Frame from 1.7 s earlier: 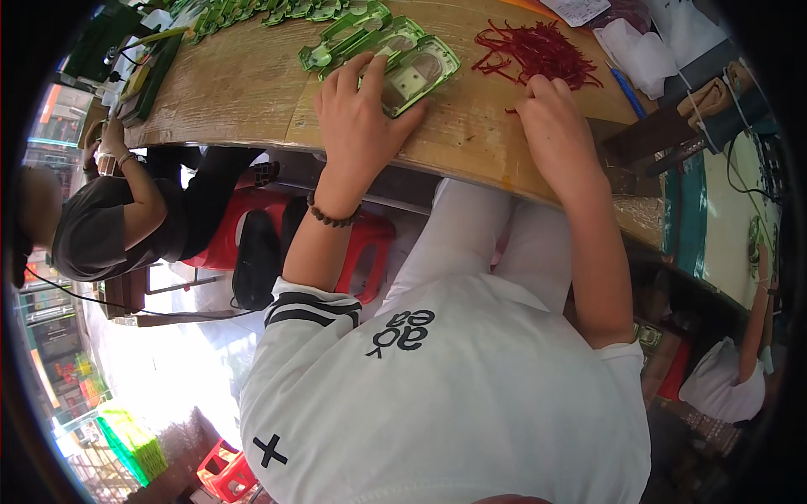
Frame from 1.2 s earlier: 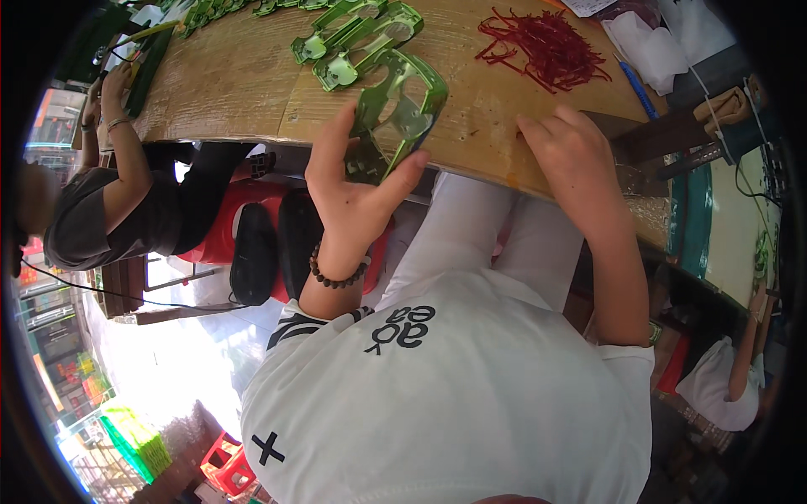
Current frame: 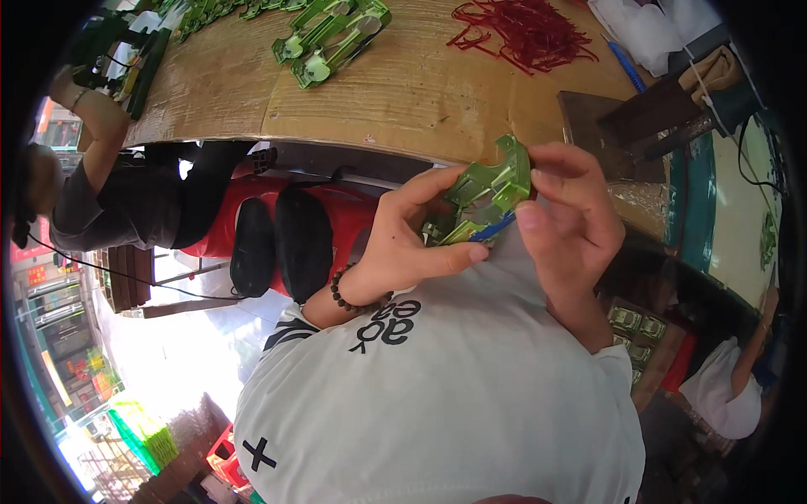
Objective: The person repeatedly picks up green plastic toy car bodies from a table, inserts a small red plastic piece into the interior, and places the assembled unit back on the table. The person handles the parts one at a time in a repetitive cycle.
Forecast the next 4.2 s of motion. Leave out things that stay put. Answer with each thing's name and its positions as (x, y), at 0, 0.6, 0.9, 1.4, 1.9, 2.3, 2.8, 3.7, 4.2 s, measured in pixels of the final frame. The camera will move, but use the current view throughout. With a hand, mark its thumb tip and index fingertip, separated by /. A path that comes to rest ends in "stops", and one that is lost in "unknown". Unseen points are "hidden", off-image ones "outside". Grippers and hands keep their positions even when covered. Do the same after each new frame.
green toy car body: (482, 197) (476, 269) (484, 276) (485, 280) (482, 265) (515, 193) (617, 233) (644, 230) (651, 227)
thin red plastic strip: hidden (548, 298) (551, 288) (556, 298) (543, 240) hidden hidden hidden hidden
left hand: (481, 255)/(477, 171) (418, 236)/(498, 288) (427, 242)/(502, 294) (436, 246)/(506, 298) (439, 246)/(501, 278) (510, 246)/(490, 162) (556, 207)/(549, 122) (568, 232)/(611, 150) (572, 238)/(619, 156)
right hand: (516, 212)/(538, 171) (537, 326)/(557, 288) (542, 325)/(562, 273) (541, 327)/(547, 288) (533, 284)/(548, 257) (510, 225)/(569, 162) (628, 194)/(601, 169) (634, 183)/(614, 153) (646, 186)/(630, 155)

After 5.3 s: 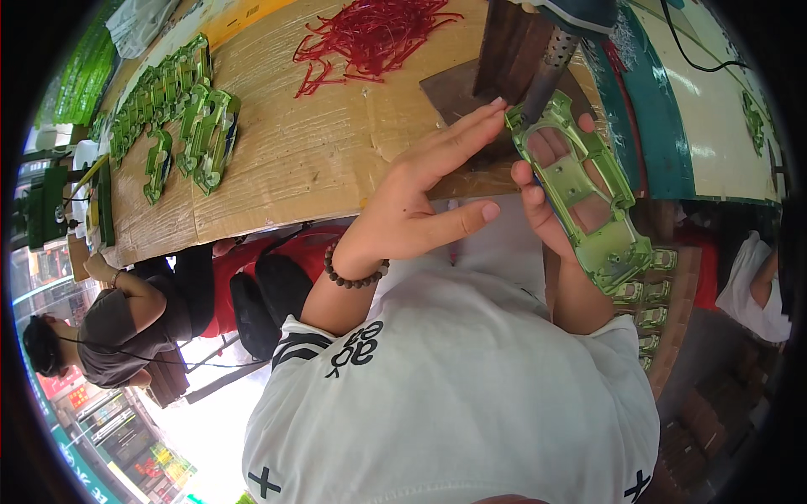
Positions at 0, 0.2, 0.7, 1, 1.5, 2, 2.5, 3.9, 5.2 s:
green toy car body: (577, 192) (579, 193) (586, 188) (593, 188) (595, 185) (663, 188) (711, 100) (725, 118) (725, 118)
green toy car body: (217, 140) (217, 140) (217, 140) (217, 140) (217, 140) (217, 140) (217, 140) (230, 171) (334, 242)
thin red plastic strip: hidden hidden hidden hidden hidden hidden hidden (287, 166) (346, 238)
left hand: (489, 211)/(502, 123) (486, 216)/(502, 125) (496, 218)/(509, 125) (498, 223)/(514, 125) (503, 224)/(517, 124) (450, 170)/(439, 95) (315, 133)/(279, 91) (254, 178)/(206, 172) (348, 293)/(331, 206)
right hand: (585, 121)/(543, 113) (588, 123)/(545, 116) (597, 131)/(557, 109) (604, 124)/(556, 116) (608, 122)/(570, 118) (693, 151)/(654, 120) (719, 87)/(721, 102) (315, 165)/(292, 148) (372, 244)/(327, 226)

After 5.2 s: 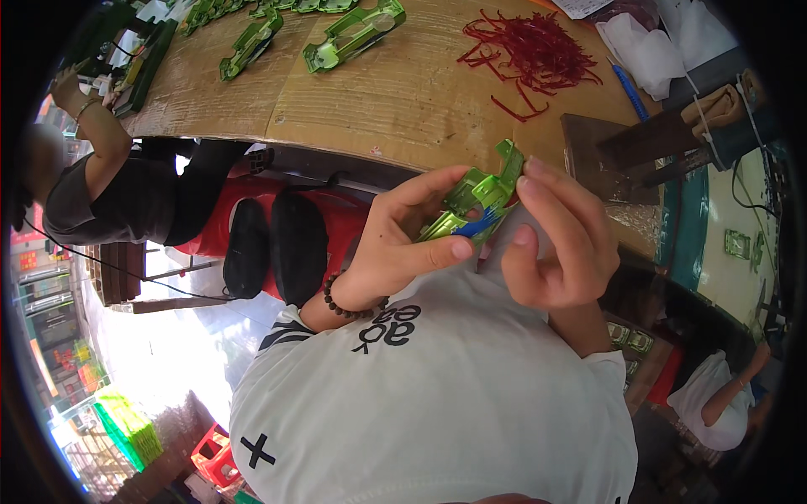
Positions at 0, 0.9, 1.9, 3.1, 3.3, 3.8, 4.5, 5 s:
green toy car body: (477, 199) (633, 240) (639, 249) (642, 245) (644, 245) (644, 249) (633, 246) (713, 230)
left hand: (470, 250)/(468, 168) (595, 215)/(596, 148) (572, 248)/(602, 161) (585, 238)/(606, 168) (586, 239)/(612, 181) (579, 235)/(614, 182) (581, 226)/(611, 175) (576, 192)/(592, 140)
right hand: (515, 217)/(527, 180) (637, 210)/(615, 181) (642, 209)/(611, 179) (658, 213)/(634, 185) (661, 212)/(638, 188) (659, 218)/(639, 193) (659, 224)/(632, 202) (723, 220)/(719, 214)

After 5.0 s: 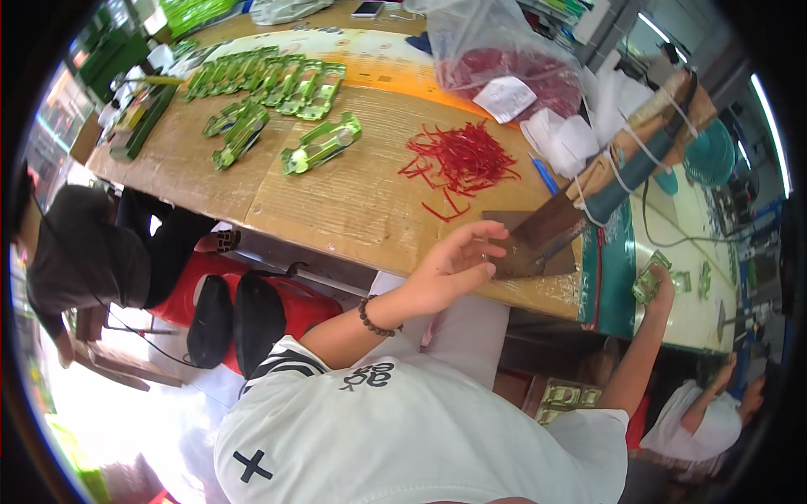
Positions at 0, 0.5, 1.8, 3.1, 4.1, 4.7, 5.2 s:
green toy car body: (651, 277) (668, 257) stops
green toy car body: (322, 142) (335, 133) (367, 242) (410, 278) (472, 335) (553, 298) (559, 304)
thin red plastic strip: hidden hidden (412, 218) (433, 271) hidden hidden hidden
left hand: (489, 272)/(502, 228) (344, 160)/(321, 124) (344, 284)/(364, 227) (399, 310)/(407, 255) (422, 365)/(449, 300) (494, 275)/(510, 242) (485, 293)/(511, 253)
right hand: (658, 265)/(654, 261) (679, 235)/(687, 249) (423, 223)/(416, 200) (416, 287)/(442, 260) (504, 328)/(508, 283) (551, 279)/(535, 258) (560, 279)/(529, 256)

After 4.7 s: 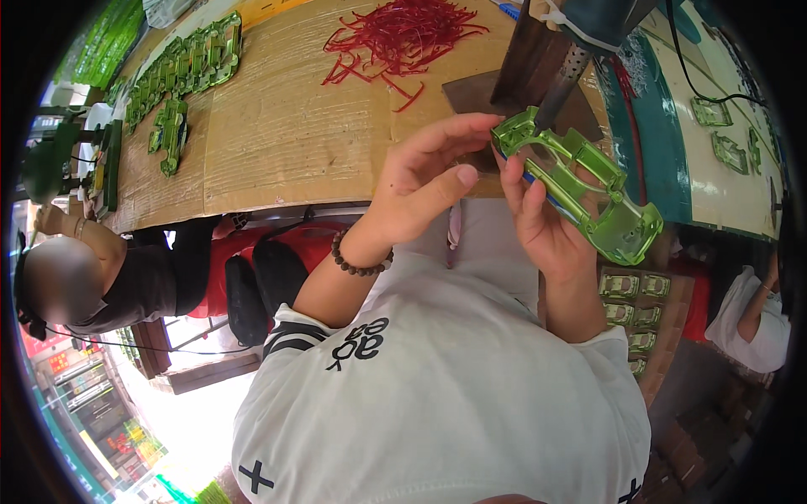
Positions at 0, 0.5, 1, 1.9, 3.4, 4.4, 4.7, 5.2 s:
green toy car body: (577, 184) (586, 193) (595, 194) (589, 196) (598, 200) (678, 97) (675, 76) (699, 107)
left hand: (474, 171)/(489, 117) (463, 202)/(492, 132) (471, 204)/(505, 137) (496, 207)/(508, 127) (509, 212)/(522, 126) (420, 151)/(416, 104) (423, 149)/(424, 110) (431, 153)/(439, 118)
right hand: (570, 155)/(537, 130) (581, 154)/(523, 130) (587, 156)/(536, 133) (602, 143)/(556, 126) (609, 157)/(561, 128) (697, 90)/(690, 87) (693, 66)/(694, 77) (707, 110)/(711, 112)

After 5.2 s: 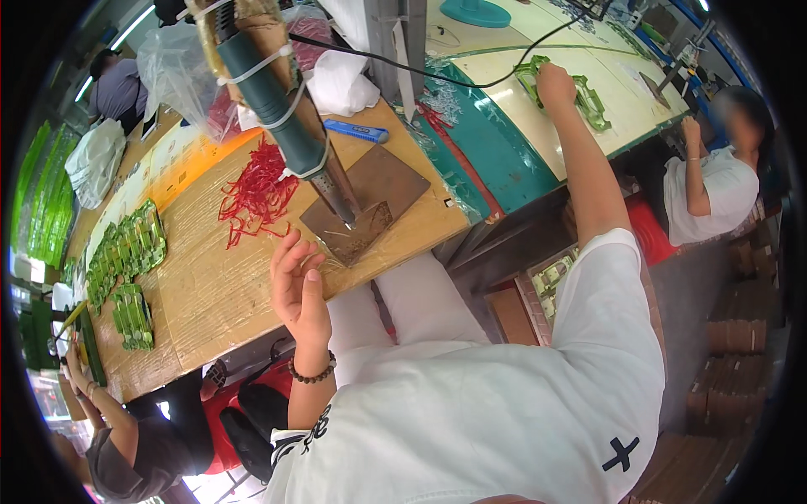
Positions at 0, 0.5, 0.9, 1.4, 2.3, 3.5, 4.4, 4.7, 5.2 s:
green toy car body: (141, 316) (141, 316) (143, 311) (195, 288) (233, 345) (306, 342) (391, 246) (401, 246) (406, 249)
green toy car body: (129, 314) (129, 314) (128, 312) (174, 281) (183, 287) stops
green toy car body: (120, 315) (120, 315) (120, 323) (156, 281) (166, 279) stops
thin red plastic strip: hidden hidden hidden (271, 244) (296, 280) hidden hidden hidden hidden
left hand: (311, 269)/(304, 243) (224, 303)/(208, 288) (147, 298)/(117, 297) (220, 295)/(185, 265) (258, 360)/(233, 314) (329, 377)/(303, 299) (318, 254)/(324, 220) (296, 263)/(330, 228) (301, 277)/(339, 230)
right hand: (539, 76)/(544, 75) (586, 106)/(587, 95) (325, 290)/(301, 287) (302, 254)/(282, 237) (317, 276)/(295, 268) (337, 385)/(314, 296) (411, 203)/(348, 225) (416, 195)/(343, 225) (425, 194)/(348, 228)

